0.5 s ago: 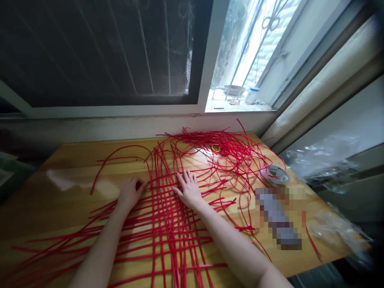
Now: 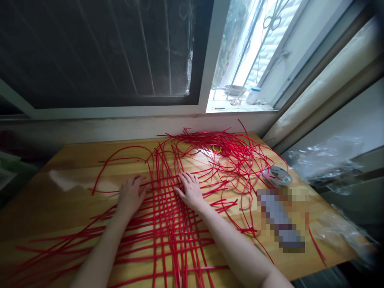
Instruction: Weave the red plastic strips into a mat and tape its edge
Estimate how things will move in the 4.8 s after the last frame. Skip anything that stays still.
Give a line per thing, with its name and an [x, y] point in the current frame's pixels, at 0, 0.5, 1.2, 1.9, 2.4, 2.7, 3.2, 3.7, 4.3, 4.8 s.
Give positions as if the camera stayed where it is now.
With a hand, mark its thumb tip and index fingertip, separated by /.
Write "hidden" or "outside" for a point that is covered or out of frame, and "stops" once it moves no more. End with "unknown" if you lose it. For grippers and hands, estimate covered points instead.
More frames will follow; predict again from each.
red plastic strip: [162, 179] [166, 179] [164, 178] [164, 178] [166, 176] [169, 182] [170, 184] [170, 185] hidden hidden
red plastic strip: hidden hidden hidden hidden hidden hidden hidden hidden [202, 157] [172, 122]
left hand: [148, 186]/[146, 179] [169, 196]/[163, 189] [177, 202]/[172, 191] [177, 200]/[170, 186] [177, 197]/[168, 178] [176, 193]/[167, 178] [176, 192]/[165, 186] [174, 192]/[165, 184] [170, 189]/[167, 186] [167, 188]/[164, 180]
right hand: [176, 188]/[179, 174] [183, 190]/[181, 185] [185, 195]/[182, 190] [182, 195]/[181, 185] [179, 190]/[179, 176] [177, 185]/[180, 178] [179, 186]/[180, 183] [179, 187]/[178, 185] [202, 157]/[202, 157] [178, 145]/[179, 151]

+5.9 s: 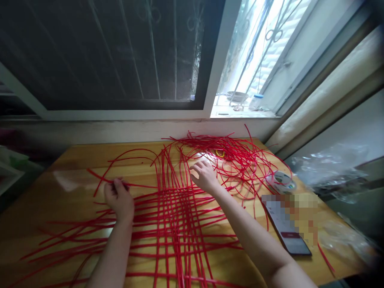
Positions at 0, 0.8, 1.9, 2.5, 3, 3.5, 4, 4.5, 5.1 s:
red plastic strip: [150, 187] [193, 176] [200, 173] [193, 175] [183, 182] [190, 173] [192, 172] [187, 177] [177, 182]
left hand: [118, 179]/[121, 180] [189, 179]/[192, 176] [188, 189]/[197, 183] [185, 178]/[182, 177] [175, 177]/[177, 174] [181, 181]/[180, 175] [180, 181]/[182, 181] [182, 177]/[173, 167] [172, 183]/[160, 168]
right hand: [191, 175]/[189, 172] [200, 169]/[195, 176] unknown

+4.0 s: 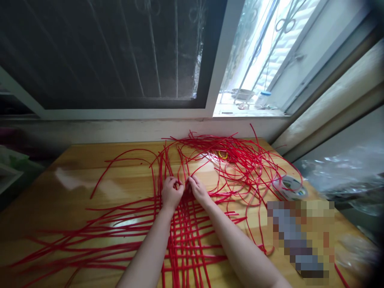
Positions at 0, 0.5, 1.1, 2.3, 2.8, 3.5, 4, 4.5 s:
red plastic strip: [192, 174] [186, 180] [176, 185] [184, 175] [187, 174] [188, 176] [186, 176] [176, 181]
left hand: [180, 184]/[182, 184] [181, 180]/[172, 170] [171, 186]/[158, 171] [171, 187]/[172, 183] [175, 183]/[172, 181] [176, 183]/[171, 179] [172, 188]/[176, 181] [160, 178]/[152, 169]
right hand: [189, 177]/[188, 184] [188, 178]/[186, 182] [176, 191]/[177, 187] [178, 181]/[177, 187] [181, 181]/[178, 177] [184, 180]/[181, 177] [180, 178]/[179, 182] [181, 179]/[180, 179]

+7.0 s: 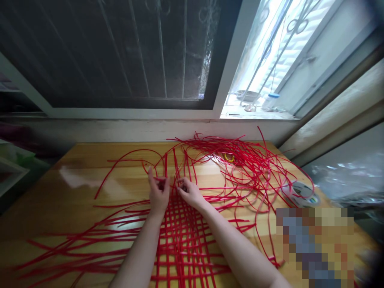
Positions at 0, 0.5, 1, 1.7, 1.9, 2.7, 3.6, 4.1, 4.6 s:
red plastic strip: [174, 186] [173, 189] [167, 187] [170, 182] [170, 183] [162, 188] [164, 186] [164, 185] [160, 190]
left hand: [168, 179]/[152, 168] [163, 187]/[164, 181] [161, 191]/[154, 179] [168, 188]/[165, 186] [164, 191]/[166, 186] [154, 188]/[143, 175] [155, 191]/[161, 187] [156, 191]/[161, 185] [153, 191]/[152, 180]
right hand: [179, 189]/[177, 184] [177, 193]/[174, 190] [168, 188]/[168, 189] [170, 185]/[169, 185] [170, 183]/[169, 187] [163, 192]/[162, 191] [165, 187]/[164, 190] [166, 186]/[166, 190] [166, 191]/[161, 187]

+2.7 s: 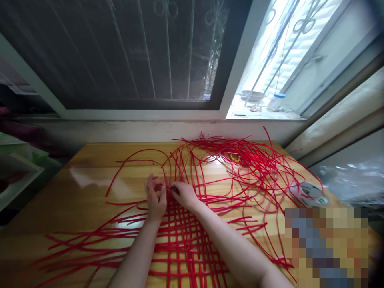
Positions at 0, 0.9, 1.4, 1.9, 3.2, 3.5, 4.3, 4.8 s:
red plastic strip: [170, 187] [171, 185] [171, 185] [168, 188] [157, 190] [169, 186] [179, 188] [182, 193]
left hand: [163, 187]/[153, 174] [163, 190]/[169, 186] [164, 189]/[169, 184] [161, 190]/[161, 179] unknown
right hand: [171, 191]/[170, 190] [173, 186]/[172, 189] [174, 185]/[173, 190] [174, 190]/[169, 186] [176, 192]/[170, 188] [190, 174]/[187, 171] [201, 190]/[203, 177] [208, 190]/[209, 192]

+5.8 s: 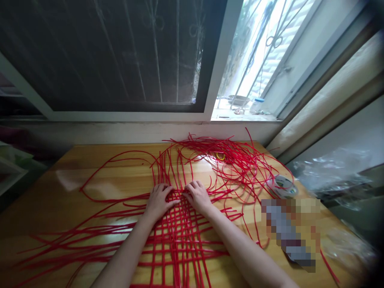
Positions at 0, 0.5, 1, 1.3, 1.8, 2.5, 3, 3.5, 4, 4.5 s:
red plastic strip: [173, 190] [165, 191] stops
left hand: [178, 201]/[174, 190] [172, 231]/[177, 209] outside/[163, 245] [153, 272]/[164, 245] [167, 270]/[178, 249] [173, 269]/[183, 251] [173, 265]/[183, 251] [173, 266]/[180, 248] [167, 272]/[169, 254] [169, 271]/[173, 256]
right hand: [185, 193]/[186, 191] [192, 222]/[185, 204] [216, 286]/[198, 243] [214, 263]/[200, 242] [205, 277]/[196, 250] [204, 274]/[194, 251] [200, 262]/[194, 249] [198, 254]/[194, 247] [195, 270]/[189, 251] [194, 264]/[186, 254]

